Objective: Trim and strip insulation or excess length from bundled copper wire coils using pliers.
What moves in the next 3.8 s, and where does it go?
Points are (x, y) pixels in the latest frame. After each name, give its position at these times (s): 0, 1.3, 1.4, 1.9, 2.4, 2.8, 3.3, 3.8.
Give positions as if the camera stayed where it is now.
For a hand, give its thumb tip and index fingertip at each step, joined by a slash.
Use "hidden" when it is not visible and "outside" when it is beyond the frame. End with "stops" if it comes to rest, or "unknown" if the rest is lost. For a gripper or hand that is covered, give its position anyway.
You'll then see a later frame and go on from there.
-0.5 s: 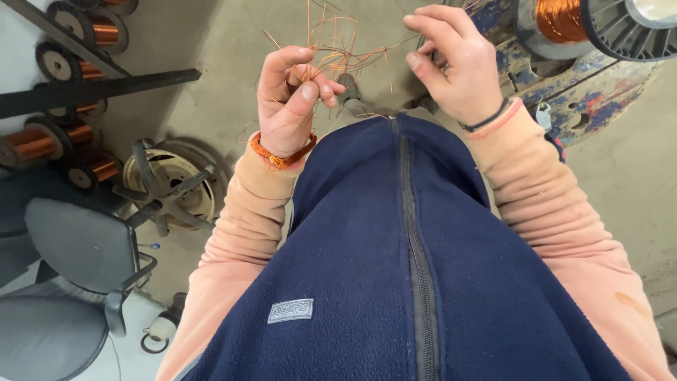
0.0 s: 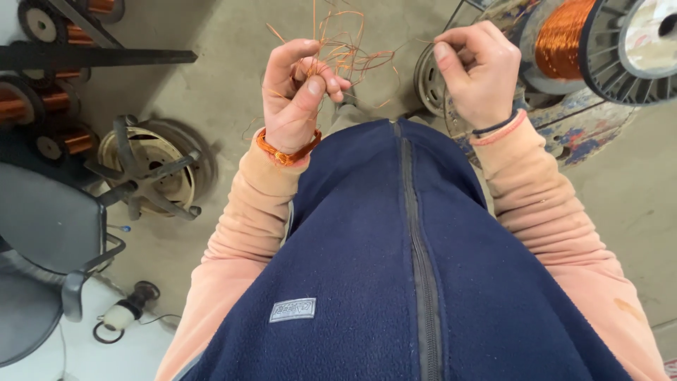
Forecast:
tangled copper wire bundle: (338, 55) (275, 45) (287, 57) (329, 90) (346, 87) (344, 77) (339, 78) (324, 89)
left hand: (318, 81)/(314, 47) (241, 46)/(238, 10) (259, 55)/(262, 18) (315, 101)/(329, 66) (345, 107)/(356, 71) (336, 80)/(343, 44) (327, 86)/(325, 54) (320, 100)/(315, 71)
right hand: (438, 45)/(440, 41) (338, 50)/(339, 42) (349, 58)/(351, 51) (378, 99)/(372, 91) (394, 102)/(387, 93) (399, 91)/(399, 84) (382, 111)/(377, 106) (371, 107)/(360, 114)

